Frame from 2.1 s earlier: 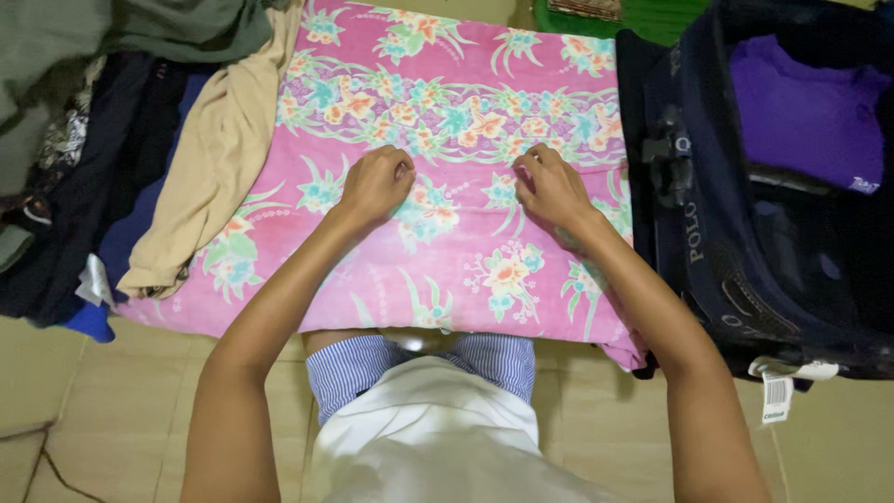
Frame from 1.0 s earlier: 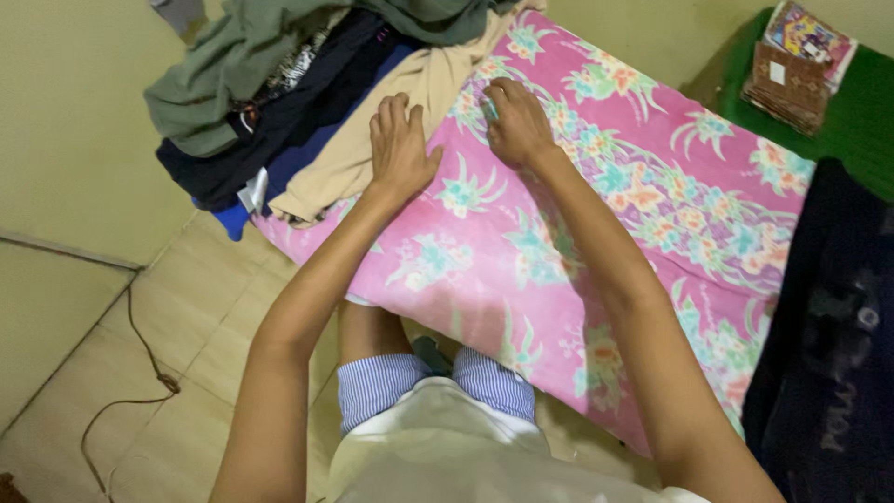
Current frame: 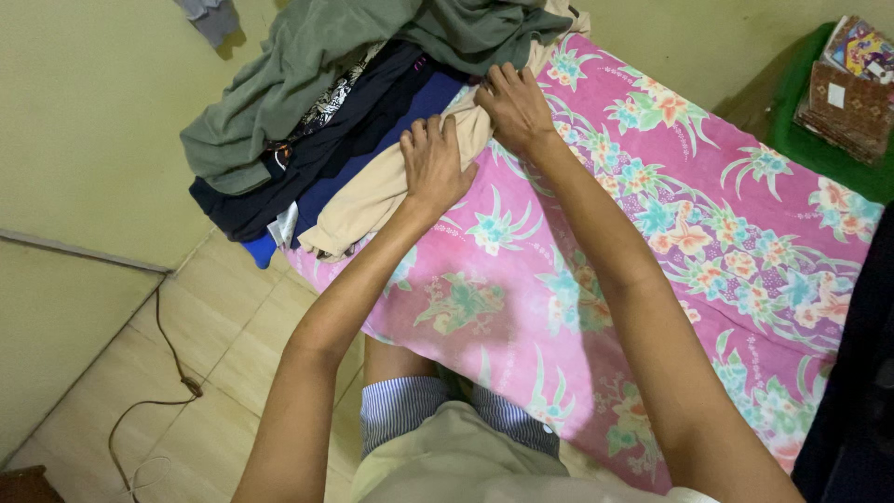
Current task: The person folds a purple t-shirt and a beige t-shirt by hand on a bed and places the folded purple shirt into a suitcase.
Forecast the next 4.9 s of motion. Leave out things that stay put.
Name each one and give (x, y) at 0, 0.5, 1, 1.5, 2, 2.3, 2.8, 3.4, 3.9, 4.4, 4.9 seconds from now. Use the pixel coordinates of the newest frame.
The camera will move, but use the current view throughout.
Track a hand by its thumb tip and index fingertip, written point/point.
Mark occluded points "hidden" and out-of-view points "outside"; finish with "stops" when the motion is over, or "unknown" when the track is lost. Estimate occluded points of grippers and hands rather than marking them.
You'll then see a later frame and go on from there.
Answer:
beige t-shirt: (469, 126) (486, 135) (538, 151) (590, 212) (614, 246) (644, 284) (683, 359) (681, 353) (723, 343) (714, 262) (713, 253)
left hand: (474, 166)/(448, 116) (474, 174)/(458, 121) (481, 183)/(472, 138) (501, 215)/(513, 172) (522, 235)/(530, 193) (558, 261)/(572, 219) (573, 292)/(591, 255) (547, 270)/(544, 233) (582, 244)/(539, 241) (602, 134)/(580, 133) (562, 194)/(558, 169)
right hand: (490, 112)/(483, 100) (512, 141)/(513, 108) (566, 157)/(591, 117) (635, 223)/(639, 197) (667, 286)/(687, 251) (696, 333)/(733, 312) (726, 451)/(793, 463) (756, 345)/(759, 312) (860, 282)/(875, 282) (871, 255)/(892, 255) (779, 325)/(806, 311)

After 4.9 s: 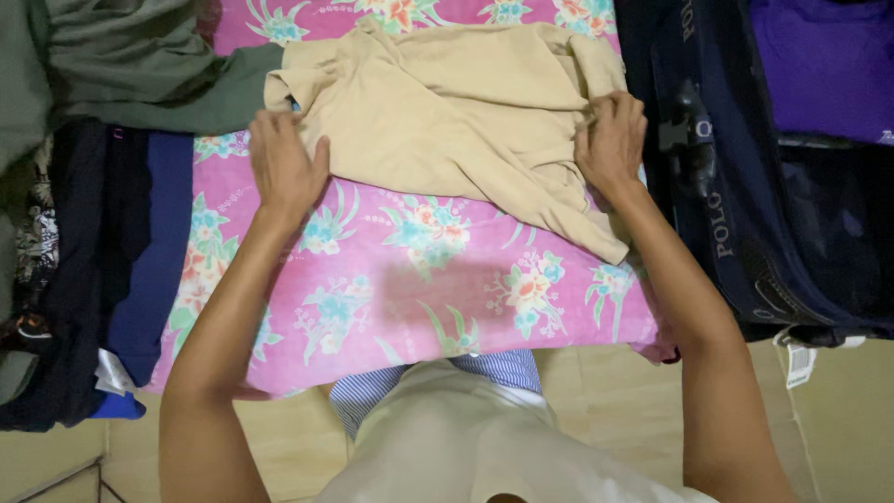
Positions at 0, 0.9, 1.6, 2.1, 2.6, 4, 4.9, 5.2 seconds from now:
beige t-shirt: (454, 119) (456, 152) (458, 202) (449, 194) (468, 171) (493, 147) (478, 139) (454, 133)
left hand: (326, 141)/(303, 120) (303, 179)/(289, 171) (264, 219)/(243, 225) (309, 215)/(277, 175) (359, 148)/(357, 85) (451, 171)/(416, 189) (416, 115)/(399, 89) (404, 145)/(402, 130)
right hand: (579, 129)/(589, 104) (624, 190)/(628, 153) (626, 252)/(647, 224) (571, 204)/(581, 179) (473, 210)/(478, 191) (562, 170)/(567, 165) (575, 56)/(576, 44) outside

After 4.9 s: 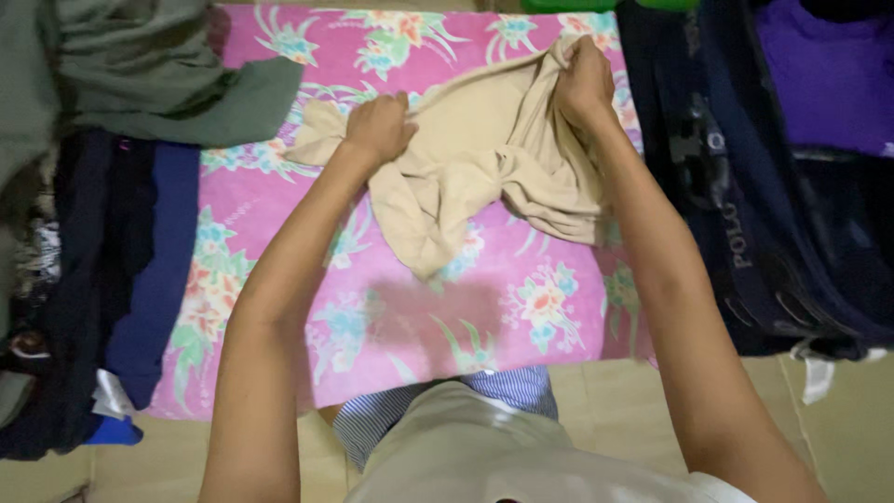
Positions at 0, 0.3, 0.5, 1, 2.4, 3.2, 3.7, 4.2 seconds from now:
beige t-shirt: (475, 151) (451, 146) (430, 150) (407, 136) (463, 253) (444, 228) (432, 141) (430, 129)
left hand: (413, 128)/(395, 103) (402, 159)/(399, 144) (403, 173)/(389, 166) (334, 102)/(329, 61) (300, 298)/(311, 272) (262, 219)/(256, 190) unknown
right hand: (569, 69)/(570, 56) outside outside (448, 113)/(458, 91) (669, 247)/(635, 234) (615, 139)/(614, 137) (602, 21)/(630, 5) (563, 21)/outside

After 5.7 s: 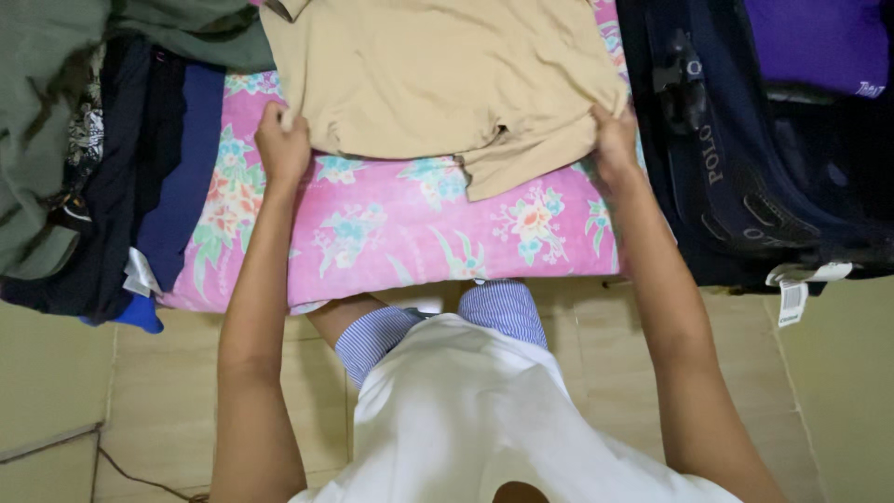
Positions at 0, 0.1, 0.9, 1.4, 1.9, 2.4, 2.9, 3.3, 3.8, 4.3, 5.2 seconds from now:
beige t-shirt: (444, 77) (443, 79) (448, 98) (445, 116) (446, 121) (450, 127) (440, 133) (439, 143) (445, 142) (442, 147) (449, 134)
left hand: (302, 121)/(293, 119) (275, 118)/(269, 121) (283, 184)/(254, 150) (249, 183)/(243, 158) (270, 197)/(262, 190) (332, 36)/(331, 24) (339, 4)/outside outside outside outside outside
right hand: (588, 110)/(590, 98) (624, 102)/(617, 91) (639, 148)/(632, 130) (670, 183)/(691, 159) (635, 209)/(644, 203) (590, 62)/(603, 50) (587, 46)/(598, 31) (579, 19)/(590, 26) outside outside outside

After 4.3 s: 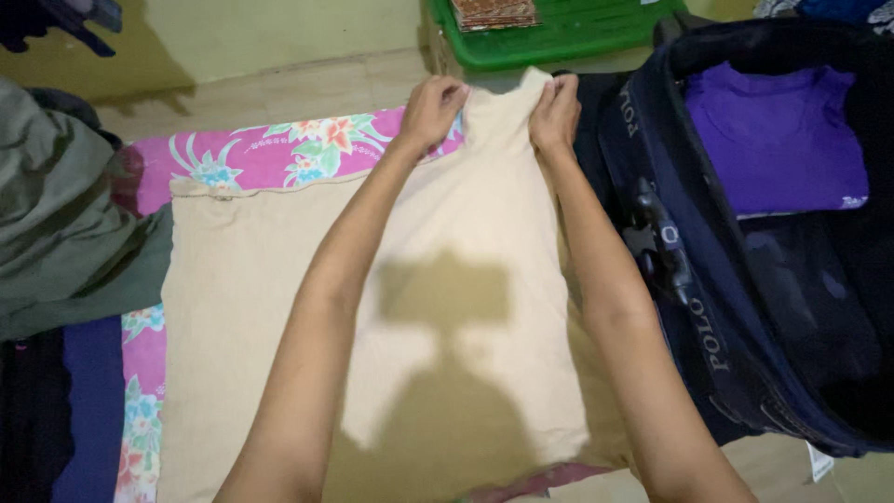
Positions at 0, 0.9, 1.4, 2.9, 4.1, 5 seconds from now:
beige t-shirt: (391, 321) (396, 311) (387, 281) (360, 330) (374, 317) (384, 332)
left hand: (463, 89)/(457, 89) (207, 142)/(193, 145) (211, 130)/(187, 134) (395, 216)/(393, 203) (569, 186)/(571, 180) (460, 344)/(449, 307)
right hand: (550, 81)/(555, 81) (543, 71)/(536, 63) (520, 75)/(529, 57) (609, 327)/(606, 308) (623, 333)/(623, 327) (626, 349)/(630, 337)

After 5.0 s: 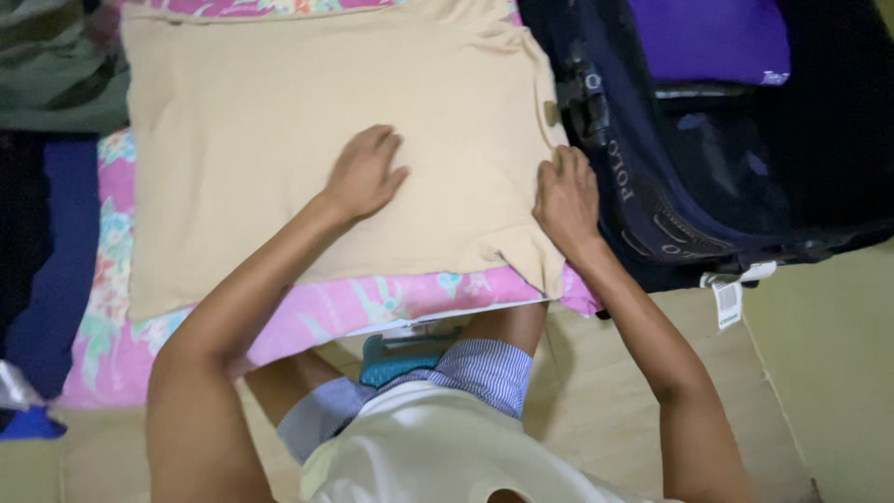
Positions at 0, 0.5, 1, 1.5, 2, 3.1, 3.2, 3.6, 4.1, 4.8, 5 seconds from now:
beige t-shirt: (335, 147) (335, 149) (338, 167) (350, 173) (346, 209) (360, 200) (365, 205) (367, 204) (346, 198) (362, 207) (358, 206)
left hand: (402, 170)/(394, 138) (167, 238)/(130, 217) (145, 260)/(123, 255) (304, 259)/(297, 249) (505, 305)/(502, 296) (508, 305)/(511, 282) (506, 299)/(511, 280) (498, 336)/(492, 319) (497, 340)/(502, 326) (188, 301)/(175, 290) (155, 324)/(128, 302)
right hand: (542, 180)/(546, 170) (530, 198)/(561, 193) (558, 194)/(571, 195) (582, 225)/(594, 215) (577, 295)/(589, 277) (575, 299)/(585, 276) (582, 299)/(593, 279) (584, 335)/(593, 294) (591, 249)/(595, 242) (571, 251)/(594, 234) (577, 244)/(587, 234)

